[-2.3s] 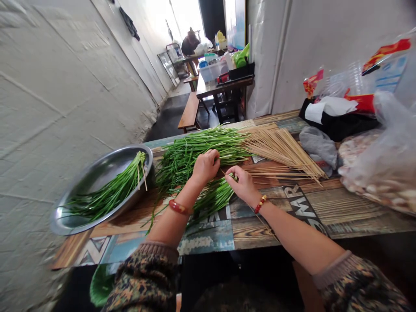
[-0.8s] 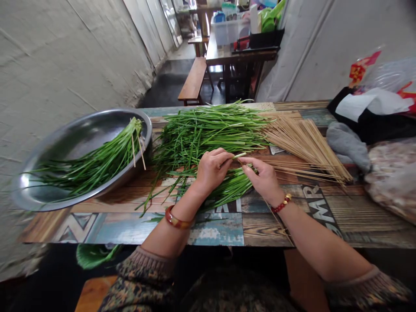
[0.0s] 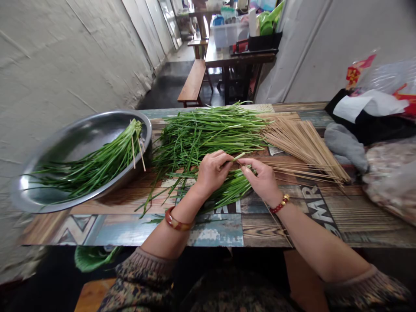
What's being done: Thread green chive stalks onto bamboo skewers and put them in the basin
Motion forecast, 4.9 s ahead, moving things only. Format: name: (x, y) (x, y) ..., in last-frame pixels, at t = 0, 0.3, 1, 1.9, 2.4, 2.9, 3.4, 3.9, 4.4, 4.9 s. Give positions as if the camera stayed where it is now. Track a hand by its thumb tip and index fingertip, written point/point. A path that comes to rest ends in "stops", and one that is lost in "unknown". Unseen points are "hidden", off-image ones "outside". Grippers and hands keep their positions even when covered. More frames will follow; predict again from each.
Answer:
bunch of green chives: (229, 188) (229, 189) (227, 188) (219, 190) (220, 192) (225, 191) stops
green chive stalk: (221, 163) (222, 164) (223, 167) (211, 168) hidden hidden hidden hidden hidden hidden
green chive stalk: hidden hidden hidden hidden hidden hidden (213, 158) (217, 164) stops
left hand: (232, 162)/(235, 163) (233, 163)/(235, 164) (235, 164)/(239, 163) (185, 141)/(189, 136) (223, 153)/(226, 153) (243, 153)/(243, 150) (222, 156)/(230, 154) (229, 161)/(233, 159) (230, 162)/(233, 164) (230, 162)/(234, 164)
right hand: (243, 167)/(237, 162) (243, 168)/(238, 164) (241, 167)/(242, 154) (239, 170)/(239, 167) (240, 173)/(239, 171) (240, 173)/(239, 170) (240, 172)/(239, 170) (240, 171)/(235, 163) stops

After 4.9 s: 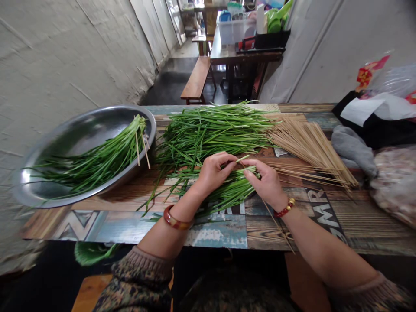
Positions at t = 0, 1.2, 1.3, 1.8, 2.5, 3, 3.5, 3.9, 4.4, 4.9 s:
bamboo skewer: (268, 208) (267, 207) (268, 207) (268, 207) (269, 207) (268, 207) (268, 206) (268, 207) (268, 207) (264, 196)
left hand: (236, 162)/(240, 164) (237, 165)/(240, 167) (237, 165)/(240, 166) (237, 165)/(240, 166) (239, 163)/(241, 167) (238, 163)/(240, 166) (240, 165)/(241, 169) (240, 167)/(241, 171) (239, 168)/(239, 174) (237, 165)/(236, 169)
right hand: (246, 172)/(240, 163) (244, 171)/(247, 156) (243, 171)/(246, 155) (244, 170)/(243, 169) (245, 171)/(239, 166) (245, 172)/(239, 165) (244, 172)/(243, 164) (243, 171)/(243, 158) (243, 170)/(244, 166) (249, 164)/(240, 163)

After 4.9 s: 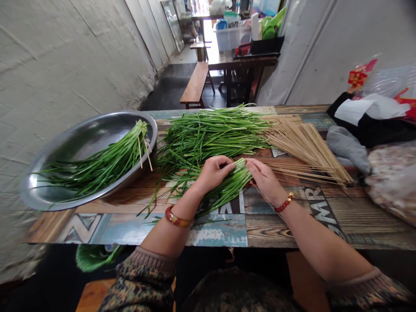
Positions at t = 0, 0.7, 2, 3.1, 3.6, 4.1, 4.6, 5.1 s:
bamboo skewer: (263, 195) (265, 204) (269, 206) (269, 207) (268, 206) (268, 207) stops
green chive stalk: hidden (211, 162) (224, 164) (225, 165) (224, 167) (225, 168) stops
left hand: (235, 165)/(235, 170) (226, 155)/(228, 153) (236, 162)/(238, 163) (235, 164)/(239, 165) (235, 164)/(239, 165) (236, 165)/(238, 167) stops

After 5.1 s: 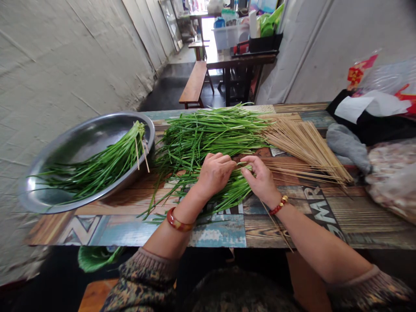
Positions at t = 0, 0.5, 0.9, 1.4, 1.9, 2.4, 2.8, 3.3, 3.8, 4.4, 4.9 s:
bamboo skewer: (266, 210) (265, 205) (264, 205) (242, 163) (248, 117) (251, 113) (247, 130) (260, 139) (254, 136) (252, 151) (258, 149)
bunch of green chives: (228, 191) (227, 188) (228, 190) (213, 168) (212, 158) (210, 155) (191, 182) (199, 188) (206, 188) (208, 195) (215, 189)
left hand: (235, 167)/(235, 169) (236, 165)/(239, 167) (239, 170)/(238, 174) (223, 149)/(218, 149) (202, 131)/(202, 123) (183, 159)/(187, 125) (175, 163)/(191, 158) (193, 168)/(200, 163) (207, 169)/(212, 155) (211, 174)/(225, 159) (225, 187)/(230, 158)
right hand: (243, 169)/(241, 162) (245, 165)/(241, 160) (247, 164)/(242, 158) (251, 162)/(242, 161) (254, 124)/(241, 127) (256, 121)/(247, 130) (271, 124)/(251, 139) (278, 154)/(268, 158) (271, 150)/(256, 146) (259, 162)/(252, 168) (266, 154)/(258, 162)

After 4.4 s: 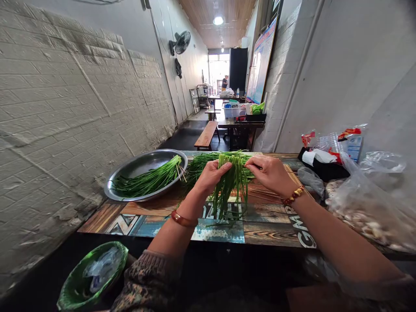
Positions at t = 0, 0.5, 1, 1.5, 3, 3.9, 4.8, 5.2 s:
bamboo skewer: (246, 163) (247, 162) (242, 181) (238, 183) (240, 205) (271, 223) hidden hidden
bunch of green chives: (229, 179) (232, 176) (228, 175) (217, 175) (212, 189) (210, 187) (211, 191) (211, 191)
left hand: (233, 165)/(236, 166) (237, 172)/(238, 167) (233, 171)/(233, 160) (231, 175)/(225, 156) (233, 184)/(233, 184) (231, 183)/(235, 179) unknown
right hand: (248, 166)/(246, 170) (250, 163)/(248, 167) (242, 178)/(241, 181) (235, 175)/(234, 178) (235, 187)/(238, 196) (260, 199)/(257, 199) unknown

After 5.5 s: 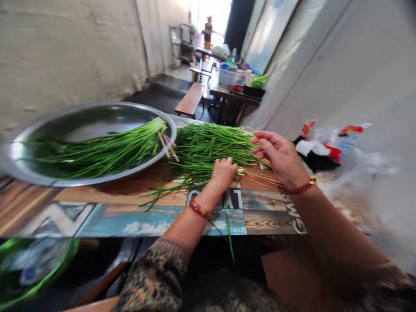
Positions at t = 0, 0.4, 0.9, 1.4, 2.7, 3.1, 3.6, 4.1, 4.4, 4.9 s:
bamboo skewer: hidden hidden hidden (278, 195) (273, 196) (272, 197) (272, 197) (267, 194) stops
left hand: (237, 170)/(236, 168) (238, 181)/(242, 166) (240, 173)/(241, 174) (239, 176)/(237, 179) (243, 165)/(241, 168) (243, 171)/(243, 171) (237, 168)/(237, 168) (244, 167)/(243, 169) stops
right hand: (259, 142)/(254, 137) (271, 181)/(266, 180) (261, 183)/(260, 186) (266, 174)/(260, 169) (257, 171)/(250, 168) (257, 167)/(251, 165) (254, 170)/(248, 168) (250, 174)/(242, 170) stops

